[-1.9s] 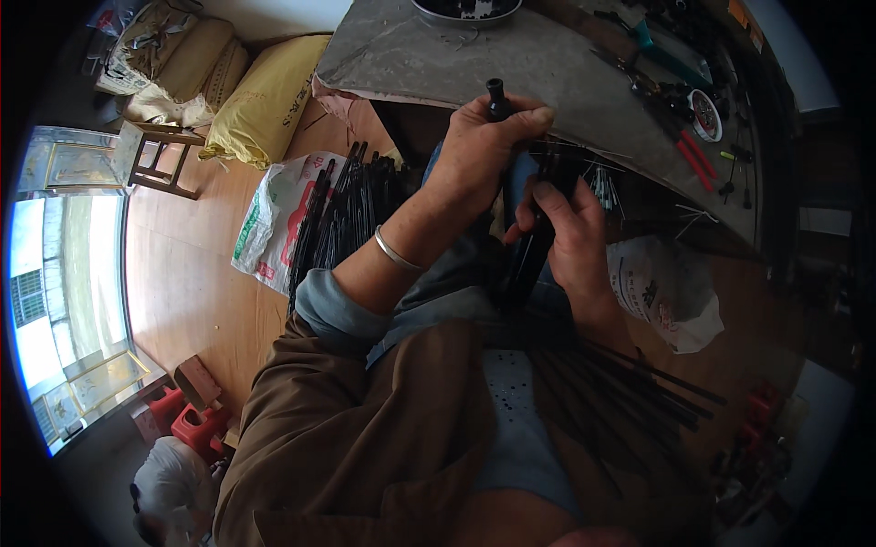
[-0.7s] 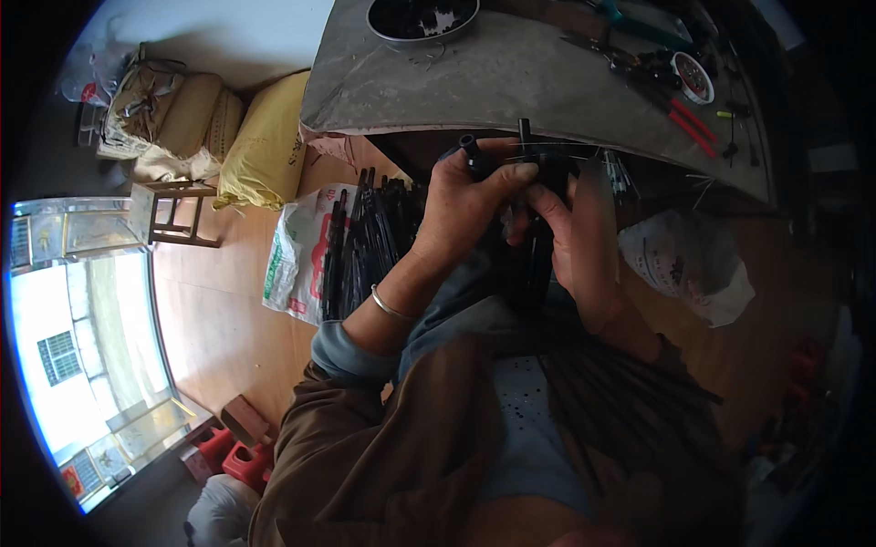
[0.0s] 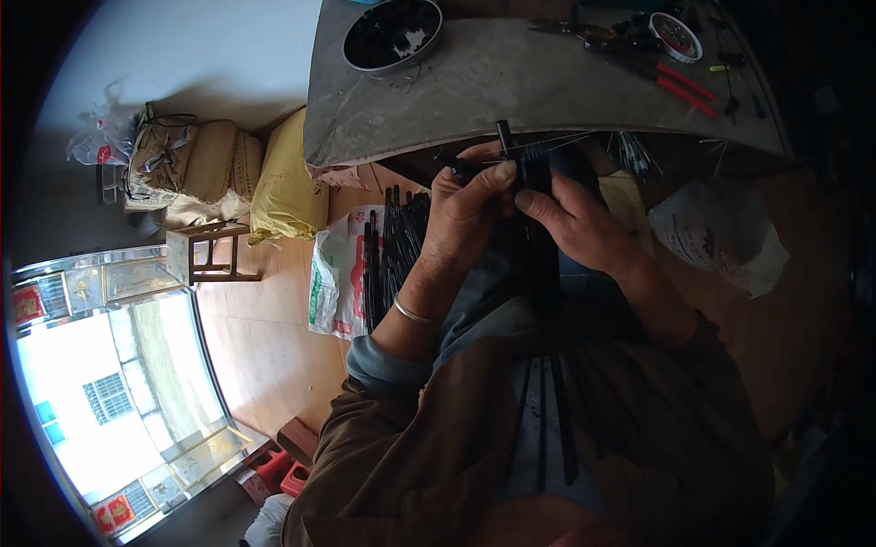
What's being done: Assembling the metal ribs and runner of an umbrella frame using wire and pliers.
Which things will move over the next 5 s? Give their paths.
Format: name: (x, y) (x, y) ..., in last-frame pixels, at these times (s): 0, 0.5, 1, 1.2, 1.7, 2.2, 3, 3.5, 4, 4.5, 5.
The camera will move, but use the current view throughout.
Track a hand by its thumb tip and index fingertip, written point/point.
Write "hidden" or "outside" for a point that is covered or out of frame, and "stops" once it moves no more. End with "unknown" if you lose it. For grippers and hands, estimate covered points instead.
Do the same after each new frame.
black plastic runner sleeve: (458, 167) (459, 172) (455, 175) (456, 176) (465, 193) (472, 108) (504, 109) (504, 111) (506, 117) (502, 118) (518, 121)
left hand: (505, 166)/(511, 148) (510, 168)/(515, 153) (503, 165)/(511, 150) (501, 168)/(511, 155) (516, 177)/(520, 159) (417, 66)/(497, 86) (497, 108)/(524, 94) (500, 115)/(521, 103) (525, 169)/(519, 143) (520, 170)/(516, 147) (528, 175)/(532, 152)
right hand: (520, 194)/(511, 190) (524, 192)/(512, 195) (518, 196)/(511, 198) (523, 201)/(517, 211) (522, 195)/(516, 187) (510, 193)/(503, 160) (518, 179)/(517, 174) (518, 174)/(519, 172) (523, 174)/(518, 166) (522, 187)/(520, 184) (532, 187)/(514, 179)

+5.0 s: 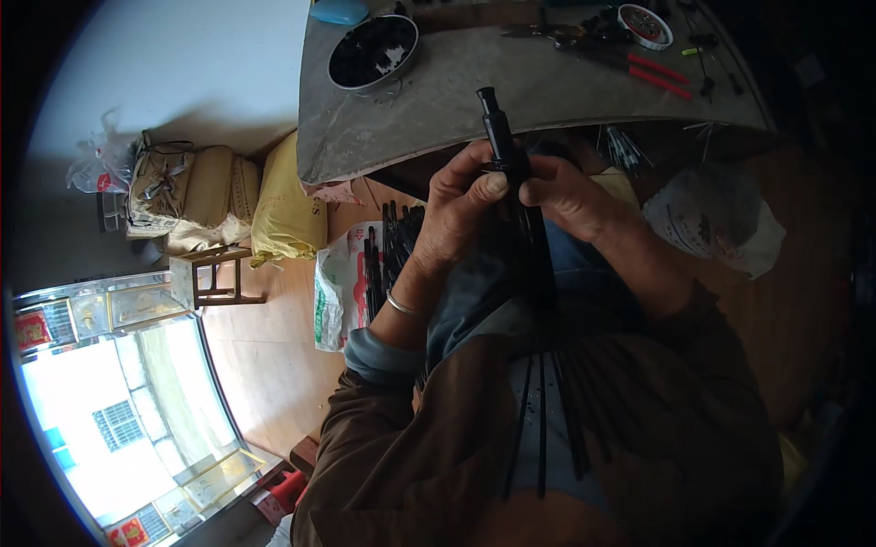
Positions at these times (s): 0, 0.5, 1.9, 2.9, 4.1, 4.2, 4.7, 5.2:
black umbrella frame with ribs: (532, 249) (548, 232) (508, 208) (511, 217) (511, 224) (511, 224) (515, 217) (523, 215)
black plastic runner sleeve: (495, 124) (530, 102) (483, 94) (489, 103) (491, 114) (491, 118) (513, 107) (521, 108)
left hand: (508, 175)/(511, 152) (498, 257)/(518, 154) (495, 146)/(481, 120) (502, 160)/(486, 133) (507, 163)/(511, 149) (506, 165)/(512, 150) (512, 143)/(540, 136) (519, 143)/(550, 143)
right hand: (514, 186)/(498, 181) (538, 155)/(529, 156) (504, 160)/(504, 165) (509, 162)/(515, 177) (507, 171)/(512, 173) (505, 174)/(506, 168) (521, 182)/(507, 156) (526, 183)/(508, 150)

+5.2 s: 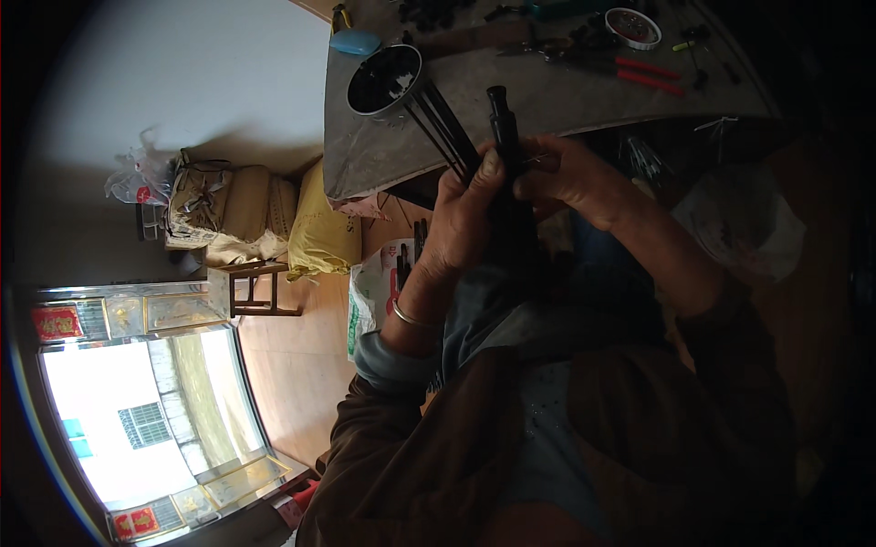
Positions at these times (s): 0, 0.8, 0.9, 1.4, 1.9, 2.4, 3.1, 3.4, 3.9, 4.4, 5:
black umbrella frame with ribs: (512, 217) (513, 211) (514, 204) (511, 205) (501, 206) (506, 211) (487, 193) (492, 191) (494, 193) (511, 197) (505, 203)
black plastic runner sleeve: (504, 120) (499, 120) (492, 107) (484, 110) (473, 113) (477, 115) (459, 112) (464, 108) (469, 107) (499, 115) (484, 126)
red-handled pincer pliers: (620, 67) (620, 67) (620, 67) (620, 67) (620, 67) (620, 67) (622, 61) (588, 151) (578, 177) (601, 218) (588, 201)
left hand: (497, 151)/(533, 149) (489, 148)/(533, 151) (485, 134)/(523, 142) (481, 133)/(514, 141) (470, 135)/(492, 123) (465, 146)/(493, 123) (452, 133)/(495, 147) (461, 126)/(498, 145) (462, 129)/(501, 143) (480, 137)/(532, 154) (466, 148)/(515, 160)
right hand: (511, 188)/(502, 160) (503, 183)/(496, 148) (502, 170)/(496, 137) (498, 172)/(489, 140) (515, 158)/(519, 159) (528, 155)/(523, 161) (619, 76)/(634, 74) (607, 166)/(614, 142) (602, 196)/(604, 175) (616, 256)/(606, 237) (615, 223)/(609, 217)

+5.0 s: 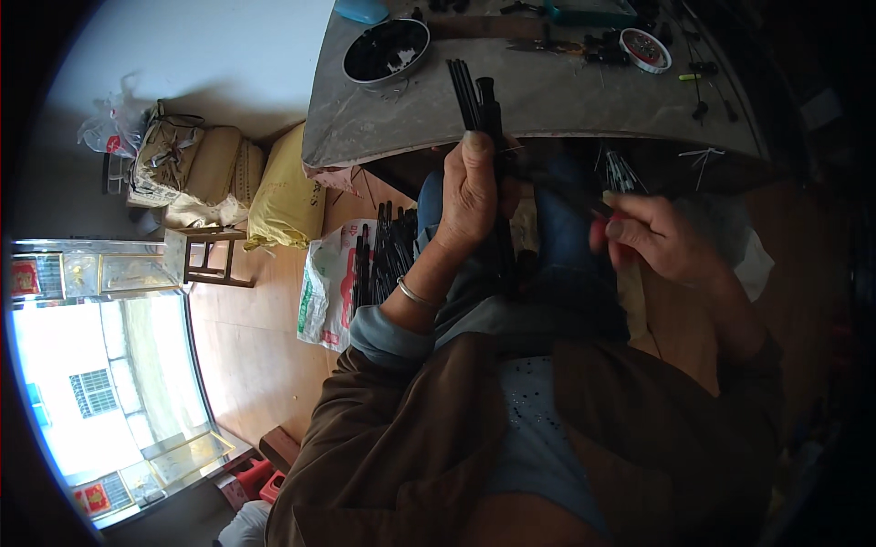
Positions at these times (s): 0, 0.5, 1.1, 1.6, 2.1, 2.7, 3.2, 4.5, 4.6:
black plastic runner sleeve: (490, 111) (495, 113) (511, 111) (503, 108) (512, 104) (482, 101) (490, 103) (485, 108) (486, 110)
red-handled pincer pliers: (582, 202) (585, 238) (600, 242) (586, 243) (608, 203) (595, 171) (570, 216) (585, 219) (586, 222)
left hand: (469, 129)/(513, 151) (481, 136)/(520, 158) (497, 128)/(532, 156) (491, 123)/(529, 155) (514, 125)/(533, 152) (494, 121)/(513, 142) (511, 120)/(517, 144) (478, 131)/(513, 146) (481, 132)/(514, 148)
right hand: (606, 227)/(598, 221) (604, 239)/(592, 261) (599, 245)/(571, 250) (576, 249)/(588, 286) (612, 233)/(632, 236) (628, 171)/(627, 146) (582, 237)/(584, 215) (612, 237)/(601, 234) (612, 247)/(603, 249)

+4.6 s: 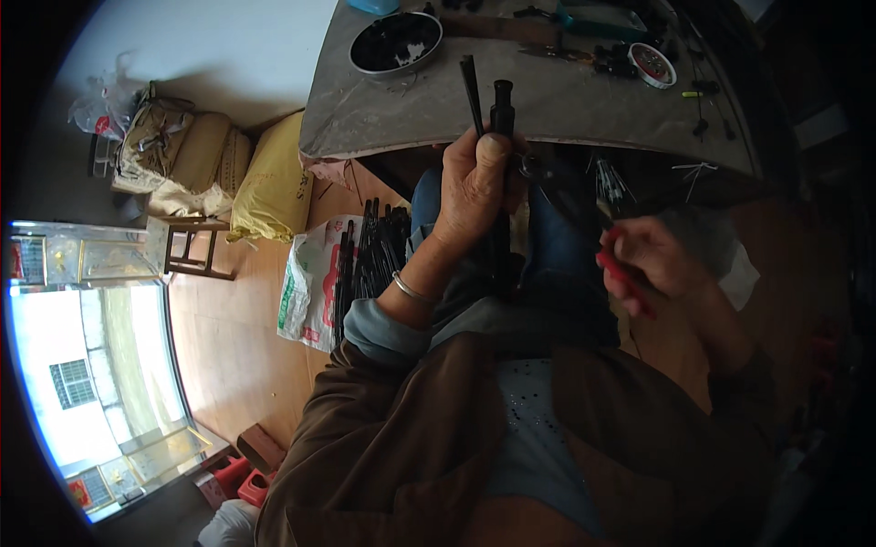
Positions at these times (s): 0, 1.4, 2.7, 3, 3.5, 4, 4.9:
black umbrella frame with ribs: (500, 191) (492, 191) (490, 164) (490, 156) (489, 161) (513, 166) (504, 168)
black plastic runner sleeve: (502, 112) (505, 108) (483, 88) (483, 89) (483, 90) (516, 91) (504, 93)
red-handled pincer pliers: (594, 230) (576, 233) (645, 88) (642, 56) (644, 58) (660, 42) (653, 48)
left hand: (498, 134)/(524, 152) (478, 107)/(535, 156) (472, 90)/(508, 116) (471, 89)/(508, 118) (472, 89)/(507, 119) (502, 94)/(534, 124) (491, 96)/(525, 125)
right hand: (614, 255)/(604, 256) (578, 240)/(550, 245) (642, 98)/(645, 83) (643, 60)/(648, 58) (647, 65)/(652, 63) (652, 54)/(655, 53) (650, 56)/(657, 56)

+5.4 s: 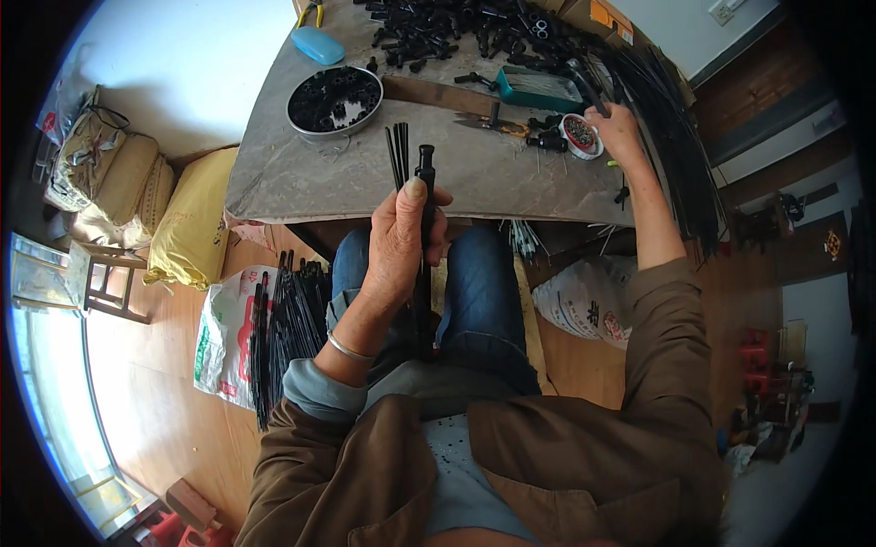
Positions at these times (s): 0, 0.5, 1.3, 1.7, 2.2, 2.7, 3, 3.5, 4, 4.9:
black umbrella frame with ribs: (422, 252) (420, 255) (419, 252) (419, 252) (412, 264) (381, 272) (381, 280) (361, 270) stops
black plastic runner sleeve: (426, 172) (424, 175) (422, 173) (421, 173) (411, 180) (370, 189) (371, 198) (344, 187) (343, 186) (349, 184)
red-handled pincer pliers: (598, 104) (577, 119) (574, 117) (582, 112) (578, 132) (440, 195) (423, 179) (409, 204) (398, 211) (402, 212)
left hand: (413, 178)/(446, 204) (412, 180)/(445, 206) (410, 180)/(443, 205) (408, 181)/(444, 204) (399, 189)/(434, 211) (353, 205)/(404, 202) (354, 216)/(404, 228) (316, 202)/(379, 191) (322, 200)/(380, 198) (326, 198)/(387, 191)
right hand: (587, 112)/(590, 112) (575, 129)/(583, 129) (572, 123)/(578, 124) (578, 120)/(586, 120) (559, 118)/(555, 129) (409, 181)/(404, 204) (391, 172)/(398, 185) (381, 206)/(386, 228) stops

